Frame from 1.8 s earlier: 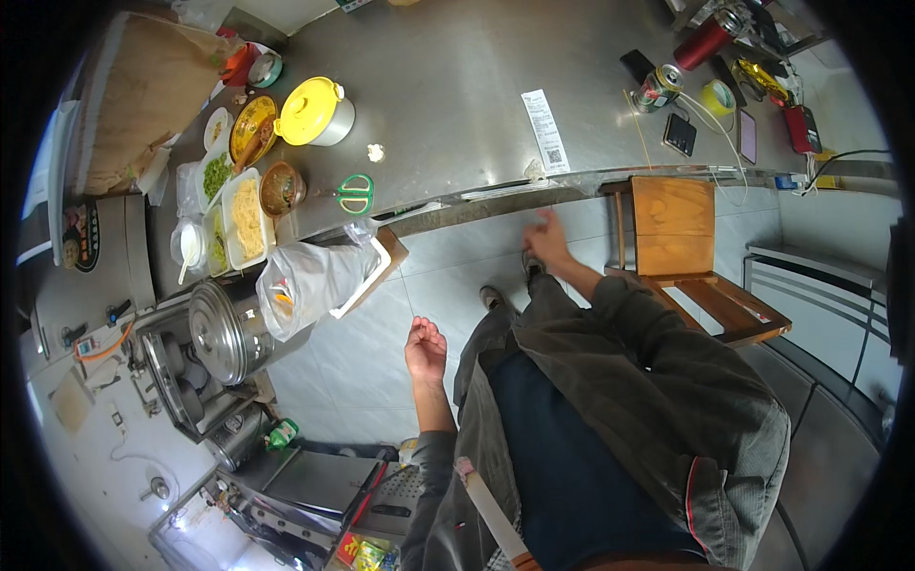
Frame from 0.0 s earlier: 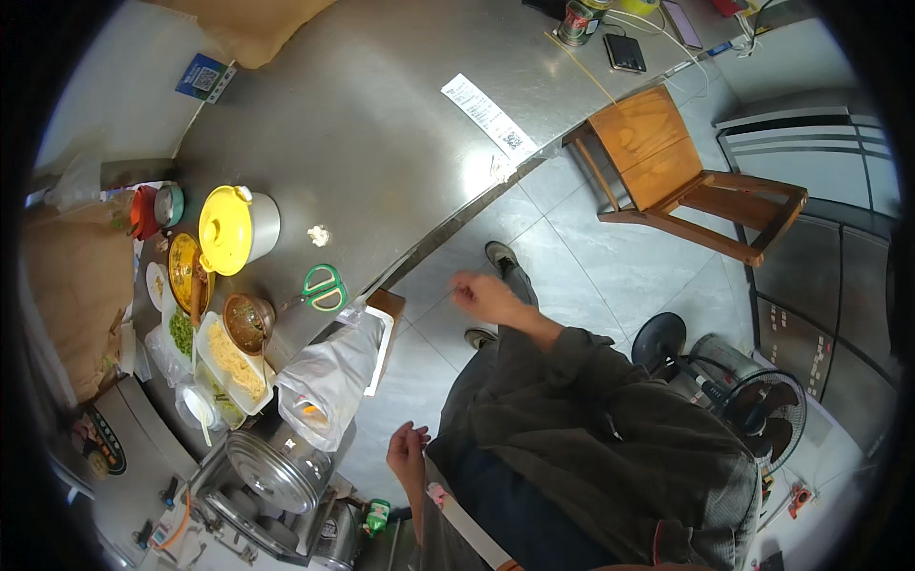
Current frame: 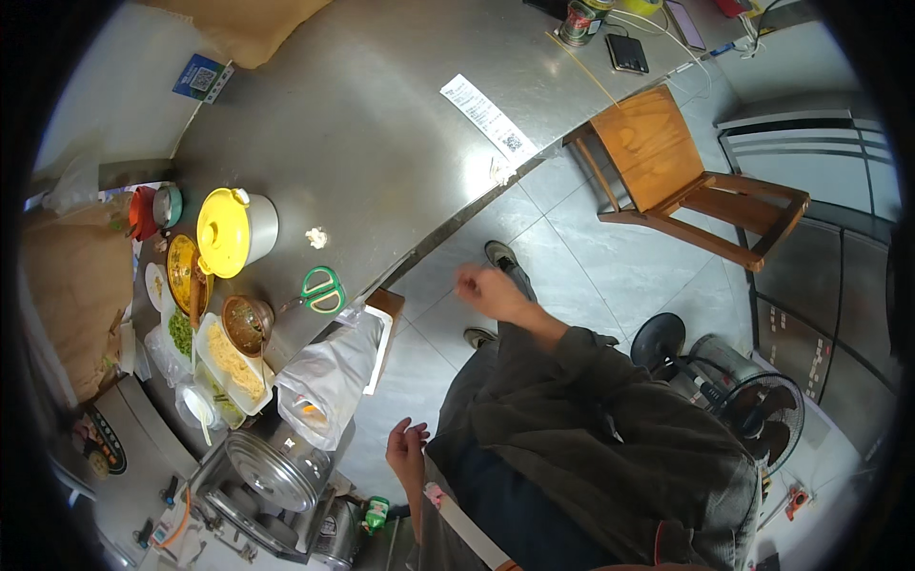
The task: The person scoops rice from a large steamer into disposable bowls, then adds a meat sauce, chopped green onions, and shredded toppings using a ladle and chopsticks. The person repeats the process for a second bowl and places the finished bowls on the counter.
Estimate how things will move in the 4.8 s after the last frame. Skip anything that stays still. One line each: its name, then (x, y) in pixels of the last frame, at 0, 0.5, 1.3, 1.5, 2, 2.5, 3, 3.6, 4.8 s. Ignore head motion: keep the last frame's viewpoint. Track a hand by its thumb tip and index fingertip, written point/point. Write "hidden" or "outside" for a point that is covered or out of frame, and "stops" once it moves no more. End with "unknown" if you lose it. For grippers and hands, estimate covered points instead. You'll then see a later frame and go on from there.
metal pot with yellow lid: (234, 231) (234, 231) (249, 218) (249, 212) (259, 171) (239, 175) (240, 160) stops
green-handled scissors: (313, 294) (313, 294) (313, 294) (313, 294) (313, 294) (313, 294) (313, 294) (298, 277) (200, 265)
wooden pestle: (196, 294) (196, 294) (196, 294) (196, 294) (196, 294) (196, 294) (196, 294) (196, 294) (181, 317)
left hand: (410, 431)/(409, 423) (432, 403)/(430, 392) (361, 386)/(355, 374) (330, 371)/(324, 357) (355, 386)/(349, 376) (392, 418)/(387, 409) (358, 443)/(356, 434) (216, 367)/(214, 360) (185, 327)/(195, 333)
right hand: (461, 290)/(458, 278) (420, 196)/(422, 156) (232, 223)/(229, 202) (235, 222)/(228, 200) (223, 188)/(244, 157) (210, 215)/(204, 184) (290, 272)/(293, 267) (304, 277)/(305, 255) (203, 253)/(204, 243)

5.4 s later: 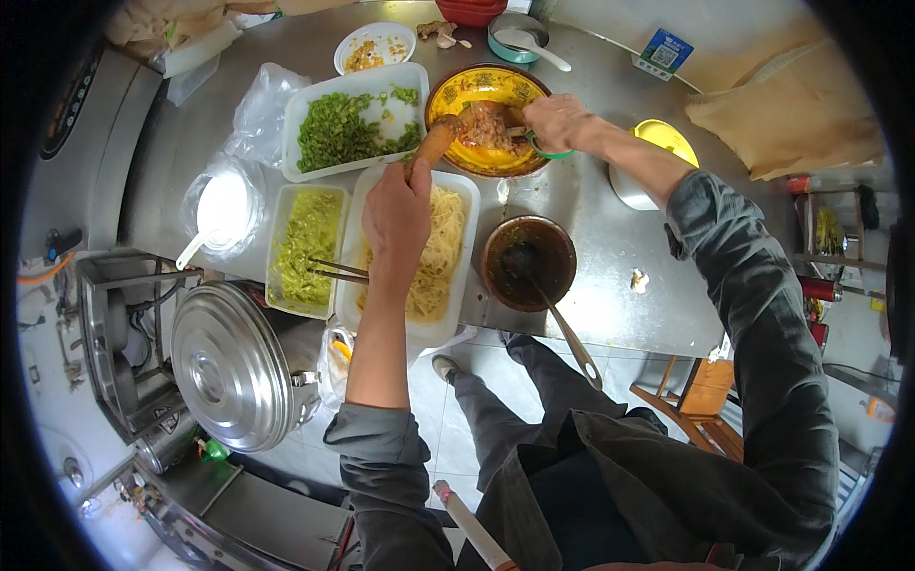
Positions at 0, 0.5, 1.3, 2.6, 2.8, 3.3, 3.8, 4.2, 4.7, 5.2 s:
green-handled scissors: (535, 137) (523, 117) (515, 108) (514, 133) (507, 122) (523, 122) (504, 115) (534, 110) (589, 166) (590, 238)
wooden pestle: (435, 143) (444, 154) (420, 141) (420, 149) (422, 149) (425, 154) (416, 160) (413, 162) (445, 166) (475, 172)
left hand: (422, 163)/(410, 183) (432, 172)/(420, 191) (401, 166)/(399, 193) (397, 172)/(396, 194) (400, 171)/(397, 196) (401, 180)/(401, 202) (396, 184)/(397, 204) (393, 187)/(393, 206) (428, 184)/(426, 208) (463, 190)/(474, 208)
right hand: (551, 139)/(545, 130) (536, 107)/(531, 99) (521, 100)/(515, 95) (522, 130)/(524, 111) (509, 122)/(513, 113) (535, 125)/(529, 116) (512, 113)/(511, 106) (553, 112)/(551, 103) (598, 180)/(599, 151) (595, 252)/(599, 217)

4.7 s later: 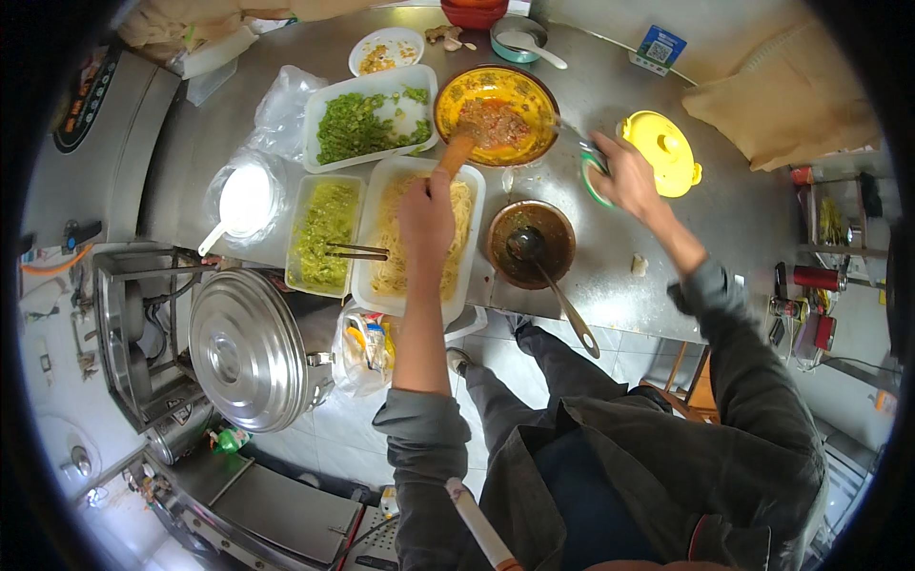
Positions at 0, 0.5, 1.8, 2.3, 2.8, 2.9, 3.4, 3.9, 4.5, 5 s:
green-handled scissors: (588, 156) (593, 224) (598, 232) stops
wooden pestle: (455, 154) (483, 159) (515, 261) (521, 272) stops
long metal spoon: (558, 293) (558, 293) (517, 147) (376, 132) (400, 111) (395, 113) (423, 96) (508, 124) (379, 140) (397, 117)
lit cigarette: (480, 525) (480, 525) (480, 525) (480, 525) (378, 567) outside outside (339, 411) (389, 394) (411, 400)
left hand: (439, 170)/(438, 194) (471, 176)/(481, 194) (526, 284)/(495, 266) (359, 488)/(349, 426) outside outside outside (317, 405)/(315, 386) (390, 396)/(389, 382) (406, 405)/(408, 389)
right hand: (596, 168)/(598, 142) (597, 238)/(601, 205) (598, 143)/(576, 139) (381, 129)/(379, 126) (425, 91)/(417, 98) (429, 91)/(422, 98) (486, 72)/(472, 76) (553, 169)/(539, 146) (389, 144)/(393, 145) (432, 94)/(421, 101)

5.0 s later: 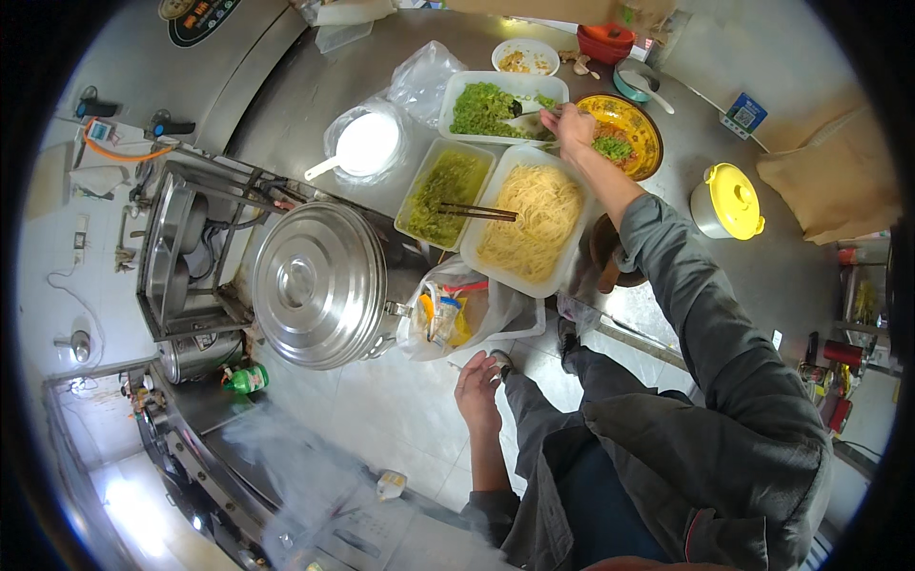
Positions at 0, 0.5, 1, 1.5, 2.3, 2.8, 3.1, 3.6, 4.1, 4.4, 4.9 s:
long metal spoon: (533, 113) (632, 119) (647, 148) (624, 170) (635, 165) (642, 141) (641, 121) (631, 155) (642, 130) (647, 143) (642, 124)
lit cigarette: (482, 365) (467, 365) (474, 362) (481, 359) (487, 349) (487, 351) (489, 355) (492, 349) (491, 355) stops
left hand: (478, 368)/(482, 354) (483, 365)/(485, 350) (494, 361)/(496, 348) (504, 360)/(506, 346) (514, 353)/(516, 338) (515, 357)/(518, 343) (515, 359)/(517, 346) (518, 357)/(520, 341) stops
right hand: (566, 103)/(554, 106) (664, 124)/(653, 122) (661, 154)/(658, 151) (637, 189)/(631, 175) (656, 198)/(643, 178) (658, 144)/(652, 142) (654, 141)/(649, 128) (647, 180)/(639, 167) (663, 137)/(655, 129) (670, 170)/(663, 157) (650, 135)/(645, 126)

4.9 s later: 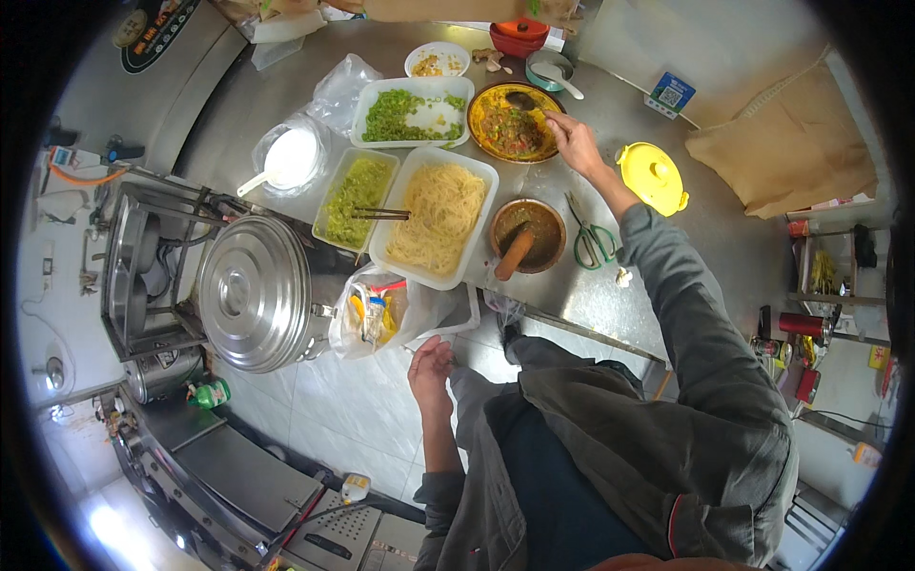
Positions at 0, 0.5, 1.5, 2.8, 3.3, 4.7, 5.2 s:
long metal spoon: (540, 113) (536, 142) (328, 402) hidden hidden hidden hidden
lit cigarette: (419, 354) (423, 354) (190, 452) hidden hidden (86, 148) (86, 148)
steel steamer cabinet door: (149, 79) (149, 79) (149, 79) (149, 79) (129, 77) (153, 58) (203, 7)
left hand: (431, 350)/(436, 337) (435, 353)/(438, 338) (206, 467)/(205, 452) (38, 296)/(39, 262) (38, 253)/(43, 235) (83, 190)/(92, 186) unknown
right hand: (549, 123)/(545, 114) (564, 175)/(550, 161) (340, 412)/(329, 397) (137, 182)/(153, 179) (104, 141)/(112, 124) (123, 115)/(132, 112) (173, 79)/(183, 69)

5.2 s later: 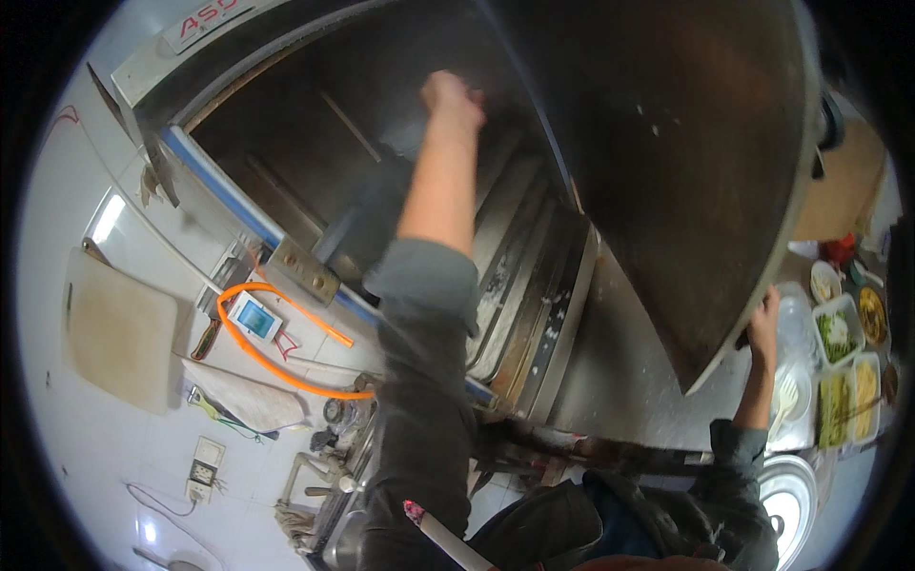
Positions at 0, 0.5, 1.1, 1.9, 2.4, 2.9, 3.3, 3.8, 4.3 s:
steel steamer cabinet door: (679, 171) hidden hidden hidden hidden (691, 140) (574, 275) (467, 287) (394, 384)
white disposable bowl of rice: hidden (426, 129) (410, 132) (406, 123) (387, 99) (520, 158) (565, 472) (479, 505) (499, 512)
left hand: (429, 76)/(434, 78) (420, 109)/(414, 105) (418, 122)/(405, 120) (436, 115)/(420, 111) (404, 108)/(390, 116) (479, 197)/(503, 186) (498, 474)/(525, 467) (455, 512)/(461, 489) (472, 528)/(478, 499)

